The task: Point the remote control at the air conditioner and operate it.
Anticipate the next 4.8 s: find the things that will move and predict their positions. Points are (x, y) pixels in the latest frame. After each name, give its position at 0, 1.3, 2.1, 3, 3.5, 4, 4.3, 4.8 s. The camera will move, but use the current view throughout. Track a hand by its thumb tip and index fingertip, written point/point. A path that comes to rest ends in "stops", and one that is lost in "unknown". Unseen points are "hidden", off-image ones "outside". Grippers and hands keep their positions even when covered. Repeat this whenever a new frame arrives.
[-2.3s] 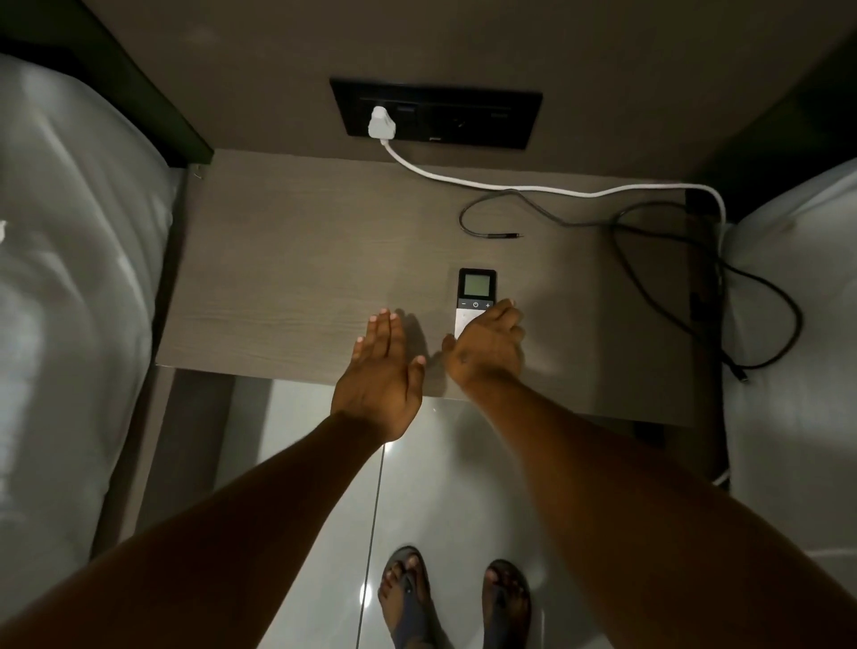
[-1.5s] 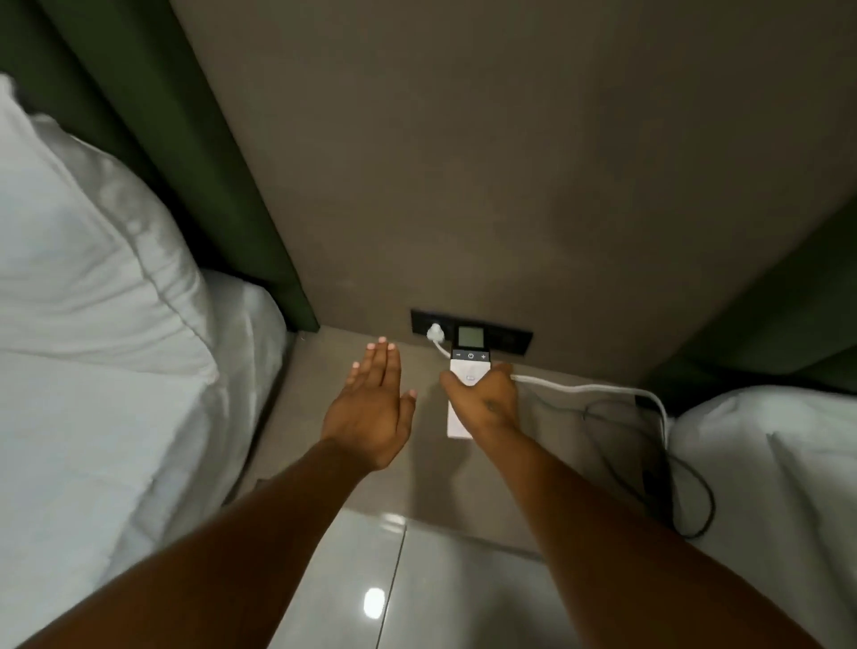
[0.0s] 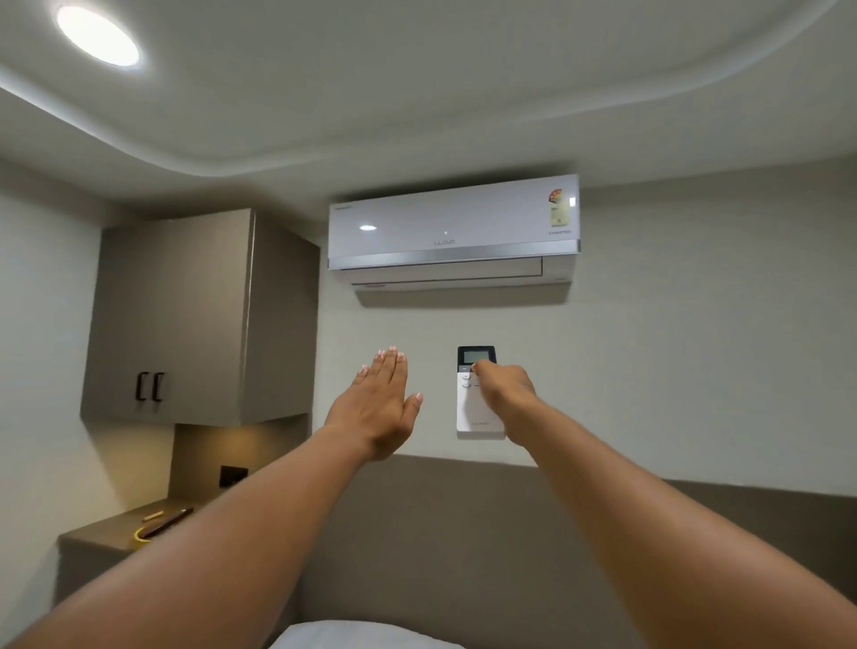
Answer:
white and black remote control: (479, 391) (493, 374) (491, 383) (495, 382) (503, 384) (500, 380) (499, 375) (495, 375)
left hand: (418, 390)/(402, 349) (449, 368)/(434, 328) (444, 379)/(434, 337) (439, 370)/(427, 327) (447, 373)/(435, 330) (446, 372)/(434, 329) (443, 368)/(431, 325) (441, 367)/(429, 324)
right hand: (481, 374)/(477, 386) (491, 357)/(485, 369) (492, 364)/(485, 377) (496, 364)/(489, 378) (501, 368)/(497, 380) (499, 366)/(495, 377) (498, 362)/(492, 373) (494, 361)/(490, 372)

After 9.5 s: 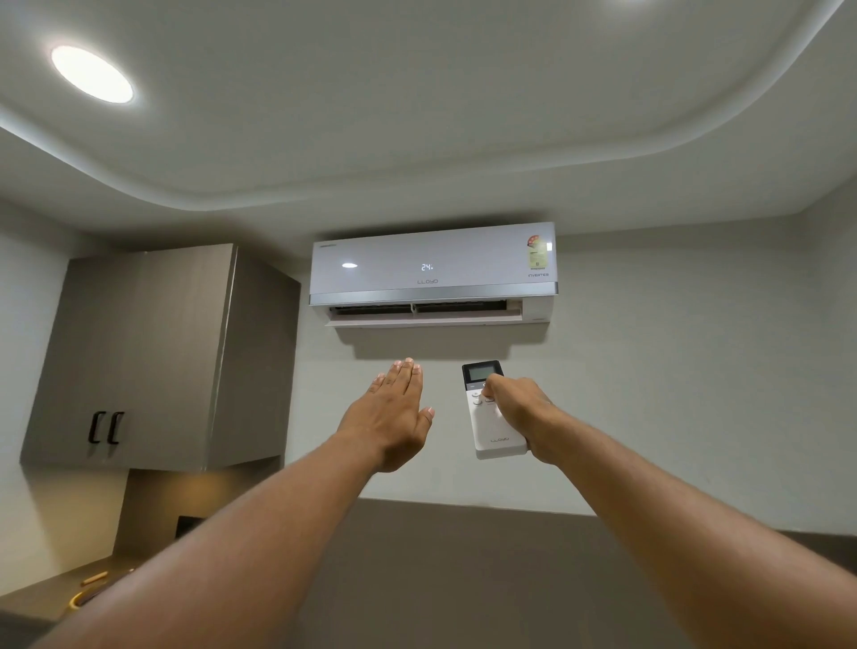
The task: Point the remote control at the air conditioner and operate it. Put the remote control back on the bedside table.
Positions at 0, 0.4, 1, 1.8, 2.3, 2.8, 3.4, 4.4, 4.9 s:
white and black remote control: (491, 408) (487, 410) (485, 410) (474, 410) (474, 410) (466, 420) (619, 465) hidden hidden
left hand: (429, 405)/(416, 362) (423, 406)/(412, 363) (416, 406)/(406, 363) (403, 403)/(392, 358) (402, 402)/(391, 358) (398, 403)/(387, 359) (552, 455)/(529, 409) unknown
right hand: (490, 395)/(486, 406) (486, 398)/(483, 407) (481, 397)/(479, 408) (468, 391)/(465, 406) (465, 389)/(463, 406) (429, 413)/(449, 412) (578, 450)/(599, 453) unknown

